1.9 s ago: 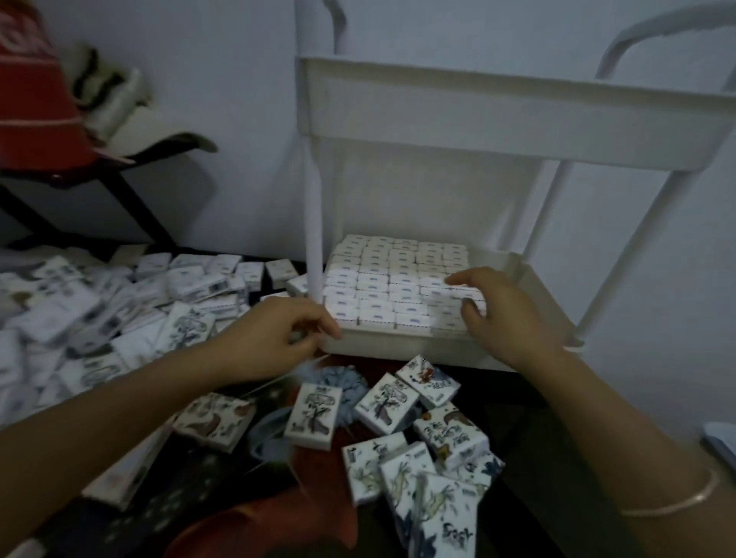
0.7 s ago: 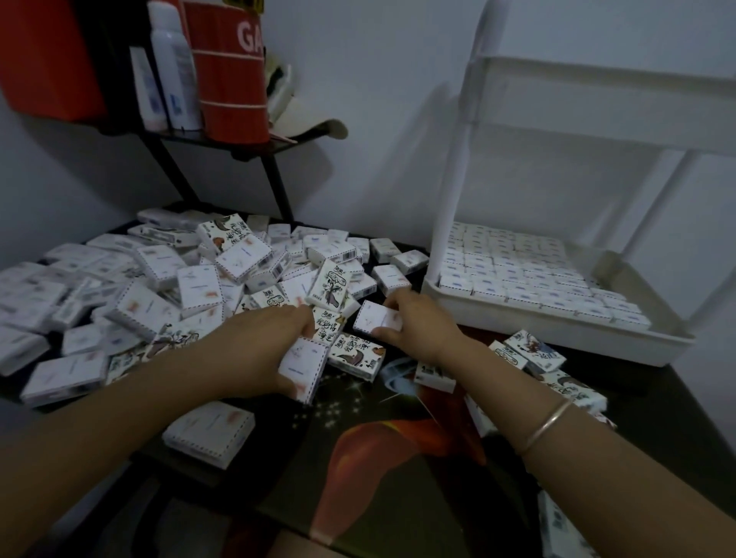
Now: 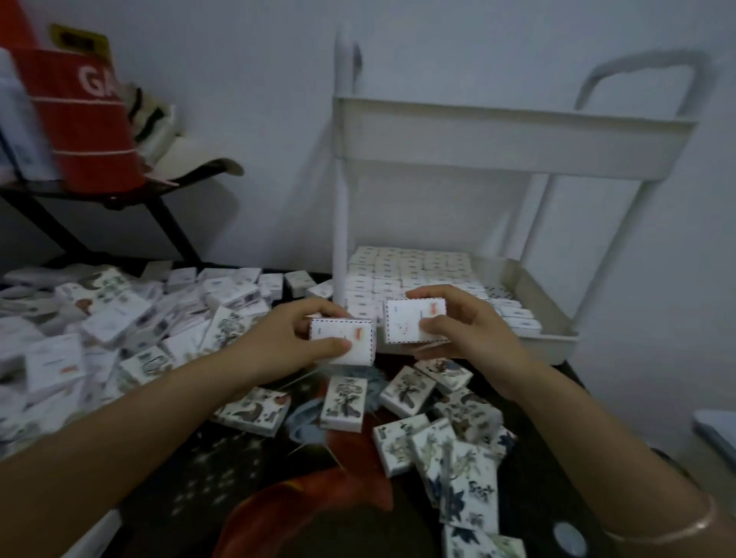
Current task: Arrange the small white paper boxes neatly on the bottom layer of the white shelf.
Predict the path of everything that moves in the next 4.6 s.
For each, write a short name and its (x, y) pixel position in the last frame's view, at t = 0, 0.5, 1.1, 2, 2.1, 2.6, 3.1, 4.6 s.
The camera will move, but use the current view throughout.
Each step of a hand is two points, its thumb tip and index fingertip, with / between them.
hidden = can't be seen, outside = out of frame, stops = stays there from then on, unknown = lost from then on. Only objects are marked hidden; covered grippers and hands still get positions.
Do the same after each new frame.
small white paper box: (343, 342) (469, 253) (502, 285) hidden hidden hidden hidden hidden
small white paper box: (414, 321) (550, 289) (545, 274) (496, 289) (491, 292) hidden hidden hidden
left hand: (349, 343)/(351, 323) (466, 257)/(454, 241) (504, 295)/(503, 278) (486, 281)/(485, 286) (473, 281)/(479, 285) (422, 286)/(437, 289) (345, 291)/(362, 298) (444, 279)/(469, 267)
right hand: (421, 319)/(405, 299) (564, 279)/(549, 271) (536, 291)/(547, 271) (500, 277)/(490, 285) (501, 287)/(486, 289) (514, 280)/(509, 270) (504, 280)/(494, 261) (515, 290)/(491, 285)

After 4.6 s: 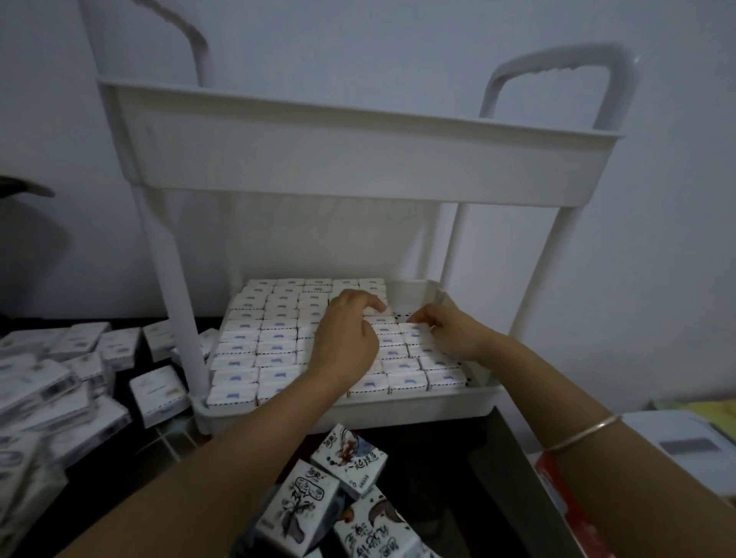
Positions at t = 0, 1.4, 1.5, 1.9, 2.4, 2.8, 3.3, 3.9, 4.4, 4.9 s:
small white paper box: hidden hidden hidden (138, 412) (140, 415) (312, 397) (407, 284) (410, 313) hidden hidden
small white paper box: (159, 395) (149, 407) (147, 425) (165, 456) (256, 439) (401, 417) (454, 335) (439, 285) (414, 298) hidden
left hand: (352, 323)/(382, 305) (119, 414)/(146, 371) (117, 422)/(131, 386) (127, 440)/(160, 386) (173, 443)/(183, 372) (299, 377)/(339, 359) (402, 281)/(405, 257) (410, 317)/(412, 302) (400, 314)/(412, 313) (350, 322)/(368, 321)
right hand: (438, 323)/(412, 316) (130, 456)/(142, 417) (112, 459)/(144, 425) (154, 486)/(170, 420) (254, 442)/(209, 422) (423, 386)/(374, 404) (469, 326)/(461, 294) (451, 277)/(456, 257) (415, 301)/(407, 292) (410, 304)/(396, 301)

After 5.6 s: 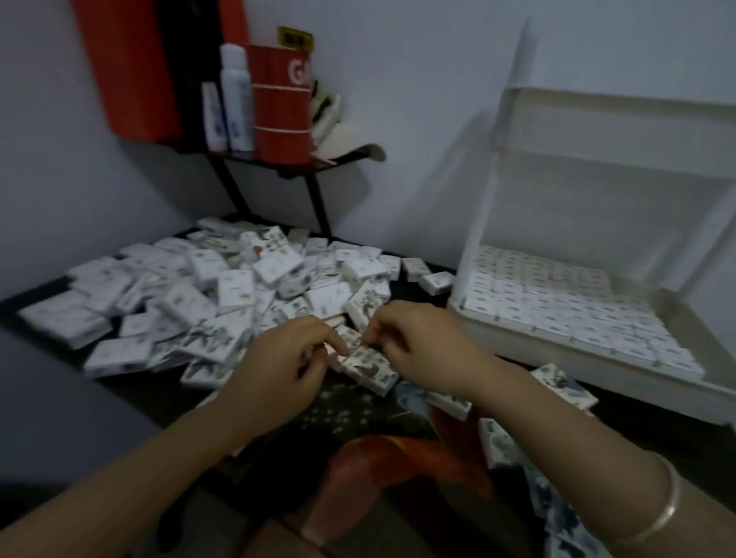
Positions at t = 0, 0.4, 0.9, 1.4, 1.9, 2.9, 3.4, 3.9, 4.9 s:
small white paper box: hidden hidden hidden hidden (341, 363) (371, 332) (577, 304) (655, 256) hidden
small white paper box: hidden hidden hidden hidden (404, 351) (454, 322) (654, 325) (701, 302) (634, 288)
small white paper box: hidden (227, 420) (263, 426) (362, 477) (379, 485) stops
left hand: (323, 345)/(347, 351) (168, 319)/(152, 280) (234, 339)/(198, 303) (346, 369)/(310, 319) (338, 366)/(329, 323) (371, 326)/(373, 298) (570, 295)/(570, 274) (643, 265)/(667, 241) (631, 286)/(644, 289)
right hand: (382, 336)/(363, 338) (223, 304)/(226, 273) (203, 290)/(226, 291) (327, 319)/(333, 322) (418, 321)/(392, 291) (451, 321)/(440, 284) (663, 321)/(658, 307) (708, 296)/(708, 290) (621, 260)/(643, 281)

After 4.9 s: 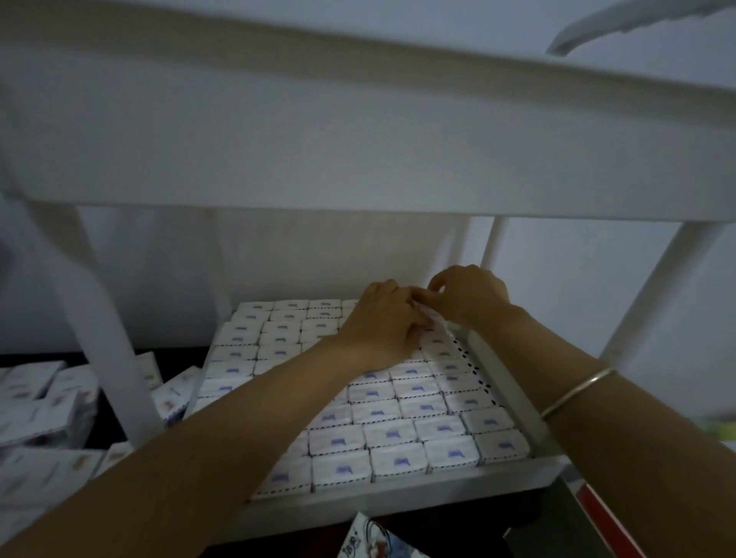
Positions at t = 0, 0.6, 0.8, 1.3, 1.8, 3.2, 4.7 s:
small white paper box: hidden hidden hidden outside outside (421, 335) hidden
small white paper box: hidden hidden hidden outside outside (485, 395) (427, 275)
left hand: (425, 320)/(439, 316) (347, 351)/(389, 354) (266, 451)/(336, 458) outside outside (402, 328)/(401, 289) (424, 314)/(427, 302)
right hand: (409, 283)/(435, 298) (420, 297)/(429, 266) (371, 350)/(373, 344) outside outside/(17, 503) (477, 347)/(476, 368) (427, 276)/(430, 251)

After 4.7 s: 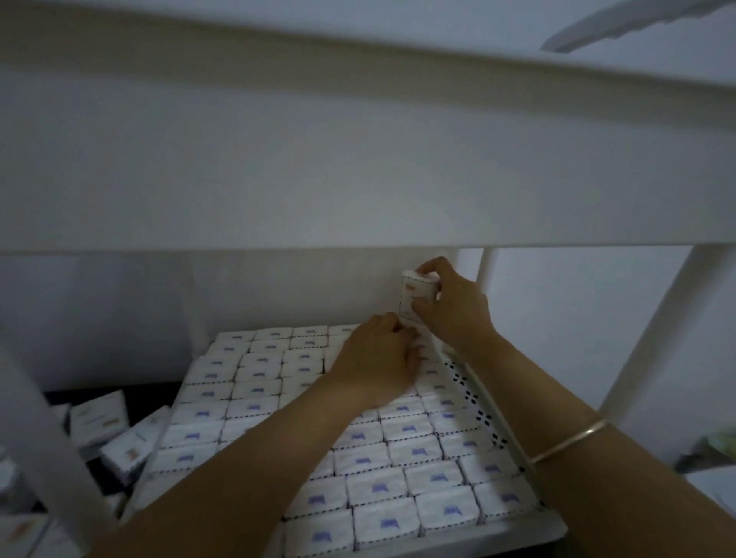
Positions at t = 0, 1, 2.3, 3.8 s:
small white paper box: (419, 297) (436, 316) hidden hidden
left hand: (416, 339)/(420, 326) (403, 339)/(420, 328) (273, 528)/outside unknown
right hand: (418, 297)/(420, 270) (440, 306)/(435, 286) (347, 496)/(318, 491) outside

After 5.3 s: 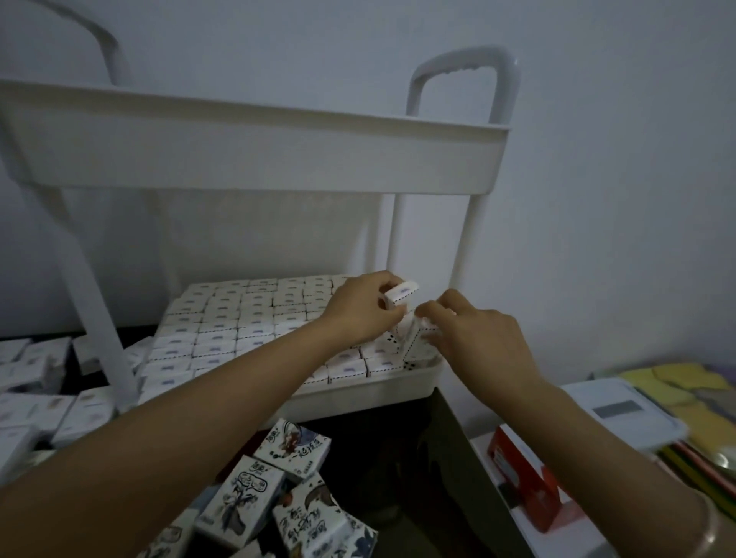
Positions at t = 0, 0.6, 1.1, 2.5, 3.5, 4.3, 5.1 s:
small white paper box: (400, 293) (403, 336) hidden hidden hidden hidden hidden
small white paper box: (419, 339) (423, 350) (417, 355) hidden hidden hidden hidden
small white paper box: hidden hidden hidden hidden outside (368, 313) (404, 294)
small white paper box: hidden hidden hidden outside outside (401, 351) (420, 315)
left hand: (404, 307)/(408, 287) (404, 346)/(417, 327) (393, 345)/(407, 330) outside outside (368, 310)/(367, 274) (412, 284)/(387, 303)
right hand: (425, 332)/(422, 309) (421, 345)/(418, 326) (436, 369)/(413, 342) outside (107, 490)/(55, 482) (418, 347)/(409, 332) (425, 320)/(431, 298)

